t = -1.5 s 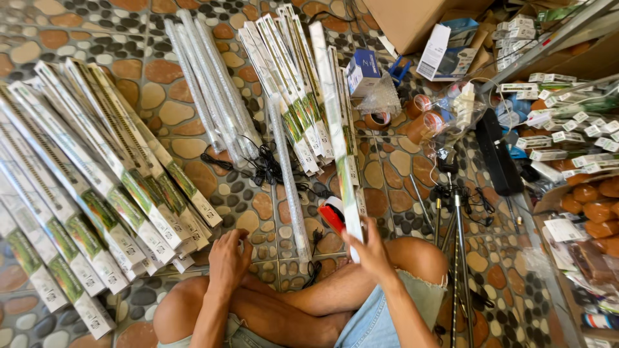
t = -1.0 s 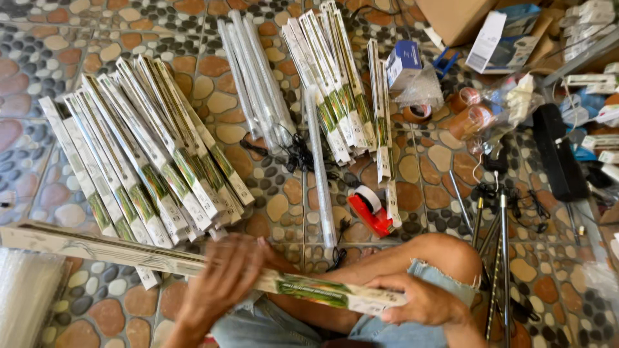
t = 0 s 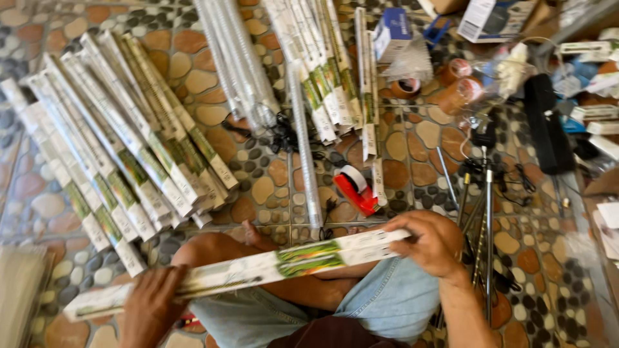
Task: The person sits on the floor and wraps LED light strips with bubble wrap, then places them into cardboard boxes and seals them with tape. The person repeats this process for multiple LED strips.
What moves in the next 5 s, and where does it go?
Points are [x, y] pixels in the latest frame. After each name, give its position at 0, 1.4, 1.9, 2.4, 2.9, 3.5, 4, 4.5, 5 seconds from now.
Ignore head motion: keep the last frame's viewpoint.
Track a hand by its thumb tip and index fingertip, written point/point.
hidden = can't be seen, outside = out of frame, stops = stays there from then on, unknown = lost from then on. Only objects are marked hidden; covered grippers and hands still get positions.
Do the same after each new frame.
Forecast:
long white and green LED carton: [242, 273] [226, 305] [175, 305] [75, 327] [45, 336] outside outside outside hidden
bubble-wrapped LED strip with cord: [304, 150] [304, 150] [304, 139] [333, 170] [316, 231] [276, 225] [257, 225] [269, 221] [256, 217]
left hand: [185, 290]/[185, 269] [320, 319]/[313, 273] [250, 268]/[231, 249] [226, 213]/[208, 202] [200, 202]/[178, 199] [176, 183]/[204, 161] [194, 154]/[201, 178] [204, 124]/[211, 137] [191, 129]/[208, 121]
right hand: [392, 247]/[384, 231] [316, 309]/[313, 281] [305, 210]/[316, 202] [397, 269]/[402, 246] [420, 279]/[414, 269] [372, 292]/[387, 275] [316, 289]/[319, 274] [325, 289]/[325, 278] [365, 212]/[380, 191]

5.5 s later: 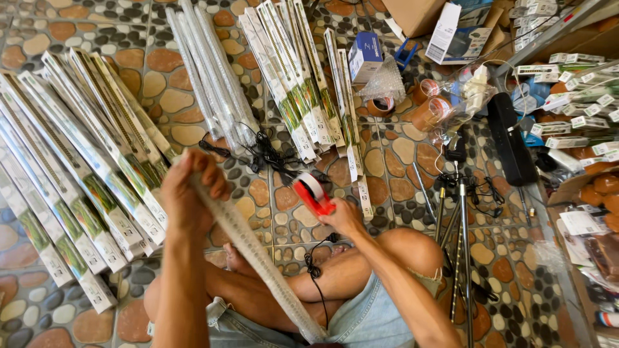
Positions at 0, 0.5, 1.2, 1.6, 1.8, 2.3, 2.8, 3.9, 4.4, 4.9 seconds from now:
bubble-wrapped LED strip with cord: [250, 249] [266, 247] [277, 246] [275, 247] [275, 245] [280, 248] [272, 255] [204, 235] [186, 228] [163, 195]
red tape dispenser: [313, 195] [290, 190] [292, 197] stops
left hand: [183, 154]/[199, 169] [223, 157]/[229, 155] [240, 146]/[250, 159] [221, 148]/[256, 161] [234, 147]/[249, 158] [250, 155]/[259, 152] [225, 150]/[235, 135] [42, 163]/[80, 176] [21, 184]/[45, 179] [279, 227]/[272, 222]
right hand: [320, 221]/[328, 208] [306, 209]/[308, 208] [252, 151]/[256, 151] [244, 158]/[260, 145] [240, 157]/[260, 136] [255, 163]/[258, 147] [274, 246]/[270, 201] [318, 285]/[314, 255] [326, 257]/[321, 251] [323, 240]/[308, 244]

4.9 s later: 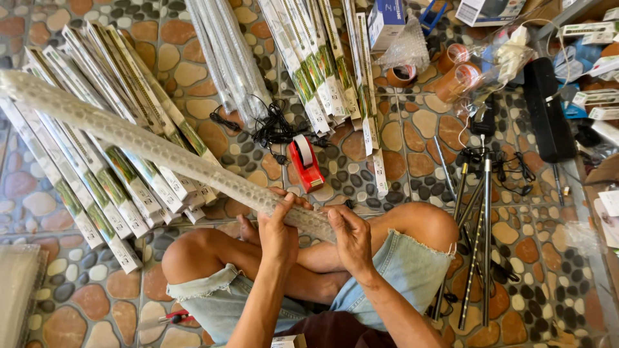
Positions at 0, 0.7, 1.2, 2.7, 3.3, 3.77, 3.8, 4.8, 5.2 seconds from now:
long white and green LED carton: [287, 342] [287, 342] [287, 342] hidden hidden hidden hidden [64, 302] outside
bubble-wrapped LED strip with cord: [174, 159] [165, 149] [217, 155] [227, 172] [224, 158] [294, 140] [296, 142] [339, 227] [333, 236]
left hand: [289, 195]/[282, 191] [268, 173]/[269, 184] [292, 175]/[299, 180] [270, 182]/[268, 208] [277, 182]/[265, 170] [263, 309]/[253, 275] [263, 309]/[253, 275] [220, 215]/[190, 182] [165, 215]/[191, 198]
right hand: [332, 209]/[318, 213] [308, 238]/[307, 216] [337, 204]/[329, 208] [300, 248]/[318, 245] [306, 225]/[315, 219] [354, 215]/[364, 195] [354, 219]/[363, 203] [430, 267]/[430, 250] [431, 269]/[440, 241]

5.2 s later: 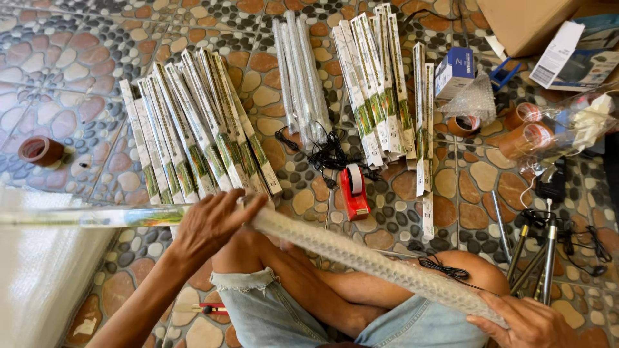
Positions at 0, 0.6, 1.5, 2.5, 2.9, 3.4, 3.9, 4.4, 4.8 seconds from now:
long white and green LED carton: [121, 217] [214, 266] [169, 267] [175, 274] [177, 277] [169, 293] [165, 287] [186, 274] [200, 289]
bubble-wrapped LED strip with cord: [372, 263] [349, 289] [302, 261] [270, 220] [314, 262] [315, 290] [315, 286] [334, 280] [339, 286]
left hand: [234, 207]/[260, 196] [334, 332]/[320, 268] [235, 276]/[235, 253] [210, 249]/[207, 232] [251, 279]/[253, 261] [270, 307]/[277, 275] [275, 281]/[305, 250] [295, 272]/[300, 273] [294, 287]/[296, 286]
right hand: [472, 322]/[486, 293] [383, 326]/[384, 276] [383, 290]/[395, 291] [384, 264]/[387, 275] [475, 259]/[450, 244] [337, 319]/[356, 270] [358, 272]/[356, 282] [334, 281]/[347, 278] [334, 281]/[337, 287]

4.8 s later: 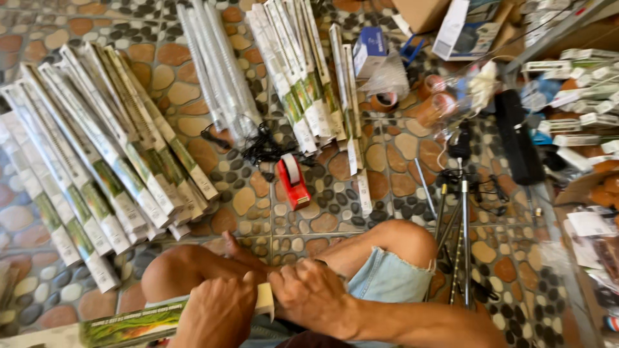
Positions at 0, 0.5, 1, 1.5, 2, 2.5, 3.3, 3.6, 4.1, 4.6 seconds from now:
long white and green LED carton: [126, 329] [131, 328] [120, 323] [115, 312] [125, 319] [134, 327] [130, 341] stops
bubble-wrapped LED strip with cord: [285, 285] [292, 292] [298, 310] [298, 297] [306, 305] [314, 315] [310, 314] [308, 322] [318, 319] [310, 326]
left hand: [240, 296]/[243, 294] [254, 293]/[255, 292] [255, 313]/[263, 301] [265, 286]/[266, 287] [299, 337]/[280, 293] [305, 335]/[280, 308] [305, 336]/[276, 307] [306, 339]/[275, 316] [313, 338]/[287, 307] [278, 323]/[283, 294]
right hand: [279, 281]/[283, 286] [285, 299]/[295, 275] [309, 293]/[296, 288] [281, 315]/[294, 275] [306, 327]/[300, 298] [319, 336]/[310, 315] [317, 328]/[305, 296] [316, 319]/[305, 314] [312, 337]/[311, 309] [326, 327]/[310, 315]

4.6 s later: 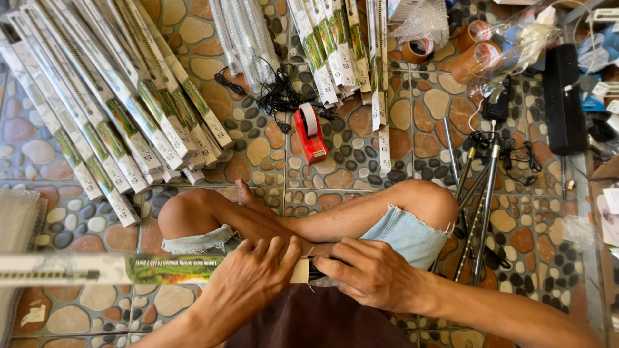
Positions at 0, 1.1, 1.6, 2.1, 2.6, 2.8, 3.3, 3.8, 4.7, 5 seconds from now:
long white and green LED carton: [145, 270] [141, 245] [158, 221] [187, 229] [184, 227] [187, 229] [175, 226] [182, 222] [183, 220] [185, 217]
bubble-wrapped LED strip with cord: [319, 273] [326, 261] [334, 248] [332, 265] [317, 265] [316, 259] [321, 243] [326, 229] hidden hidden
left hand: [287, 268]/[294, 241] [292, 242]/[293, 250] [289, 229]/[292, 232] [293, 270]/[297, 250] [294, 263]/[295, 253] [293, 250]/[295, 245] [293, 268]/[287, 269] [305, 237]/[297, 229] [297, 257]/[294, 251] [303, 264]/[291, 238]
right hand: [335, 275]/[320, 262] [321, 273]/[331, 249] [332, 280]/[322, 224] [354, 272]/[339, 258] [327, 257]/[312, 256] [316, 242]/[292, 227] [283, 241]/[277, 239] [338, 238]/[328, 215] [295, 242]/[295, 244] [317, 243]/[316, 225]

